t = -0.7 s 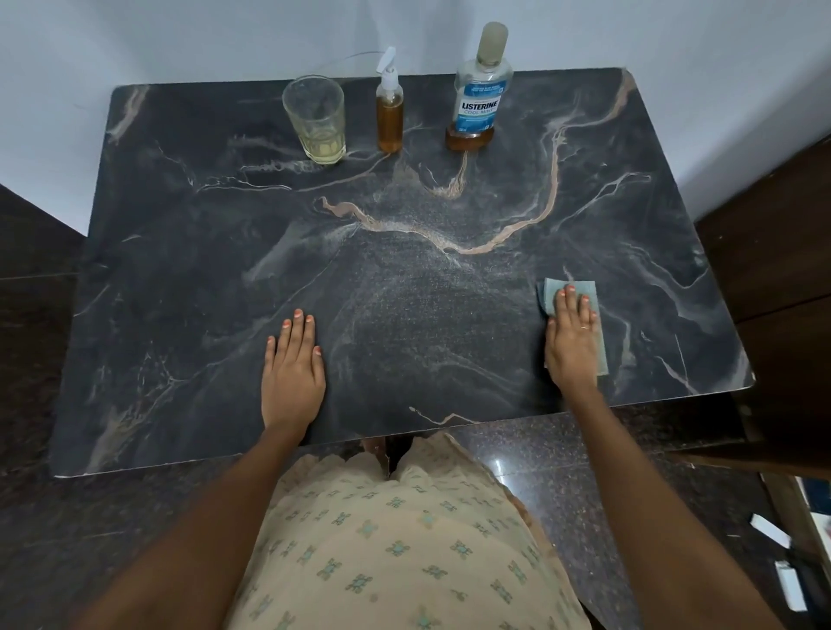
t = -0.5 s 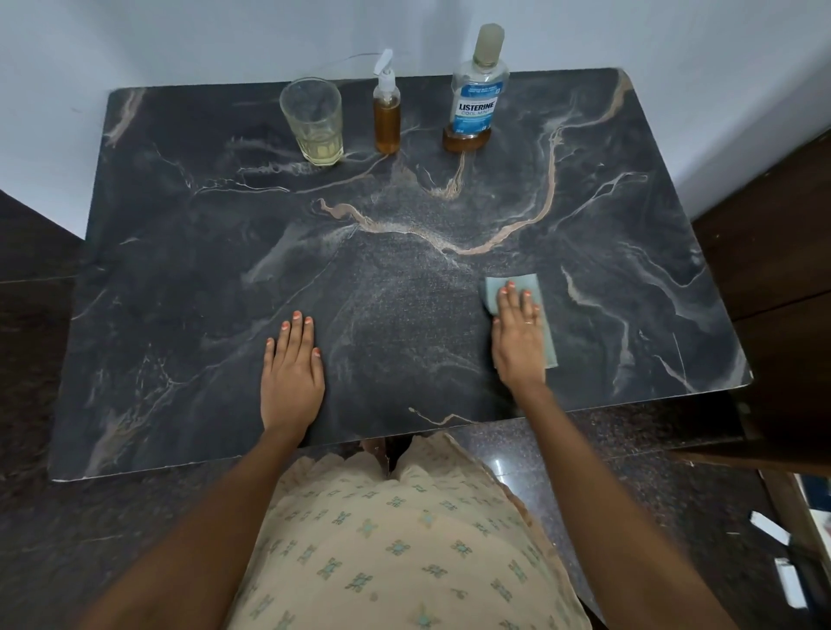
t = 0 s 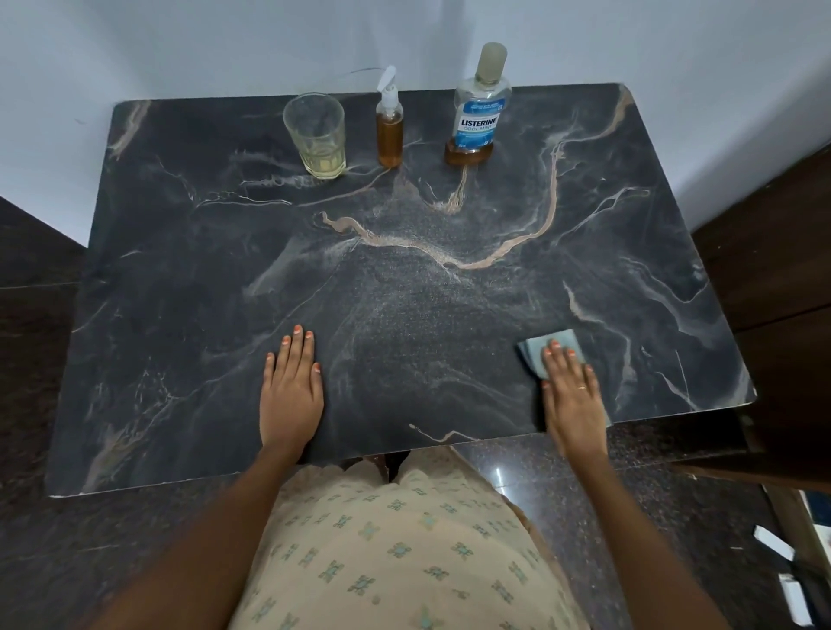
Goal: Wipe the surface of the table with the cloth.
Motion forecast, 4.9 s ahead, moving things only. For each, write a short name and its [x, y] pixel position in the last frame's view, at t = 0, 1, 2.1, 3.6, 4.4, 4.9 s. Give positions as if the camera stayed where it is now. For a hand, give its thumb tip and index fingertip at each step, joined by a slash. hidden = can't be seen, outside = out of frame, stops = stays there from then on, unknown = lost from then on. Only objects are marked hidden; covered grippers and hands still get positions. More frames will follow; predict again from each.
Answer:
folded pale blue-green cloth: [564, 375] [395, 381] [408, 267] [405, 226] [378, 203] [321, 250]
left hand: [315, 367]/[305, 333] [314, 364]/[303, 332] [308, 350]/[303, 322] stops
right hand: [545, 379]/[546, 348] [385, 406]/[366, 383] [390, 266]/[386, 239] [387, 224]/[387, 199] [359, 206]/[359, 174] [306, 259]/[295, 233]

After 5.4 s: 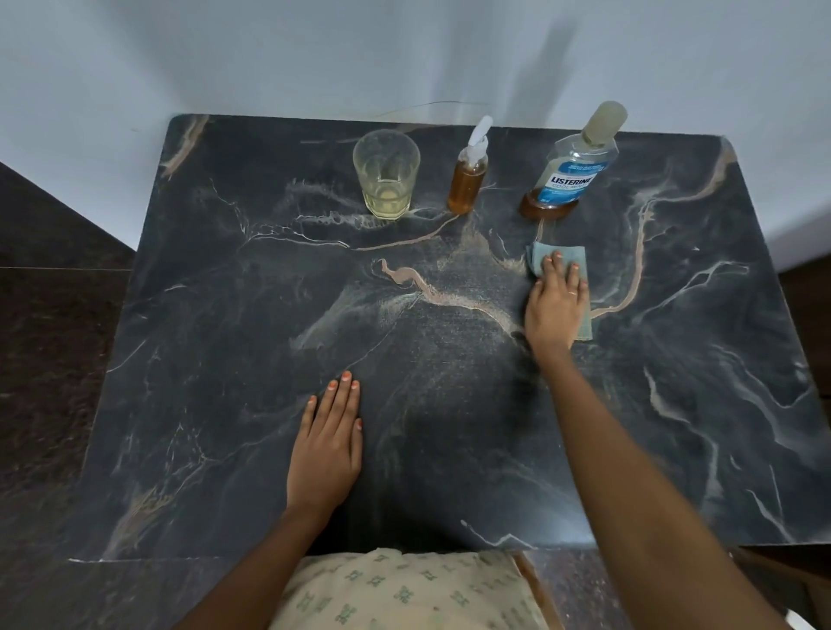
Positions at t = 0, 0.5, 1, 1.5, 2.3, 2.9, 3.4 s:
folded pale blue-green cloth: [562, 291] [518, 276] [615, 321] [414, 332] [385, 388] [319, 222] [318, 206]
left hand: [356, 420]/[350, 386] [356, 420]/[350, 386] [356, 420]/[350, 386] [356, 421]/[351, 386] [375, 390]/[365, 390] [302, 225]/[295, 205] [296, 215]/[290, 191]
right hand: [541, 280]/[552, 255] [501, 277]/[499, 249] [599, 310]/[610, 286] [397, 338]/[391, 306] [410, 381]/[399, 355] [344, 224]/[341, 205] [348, 222]/[344, 199]

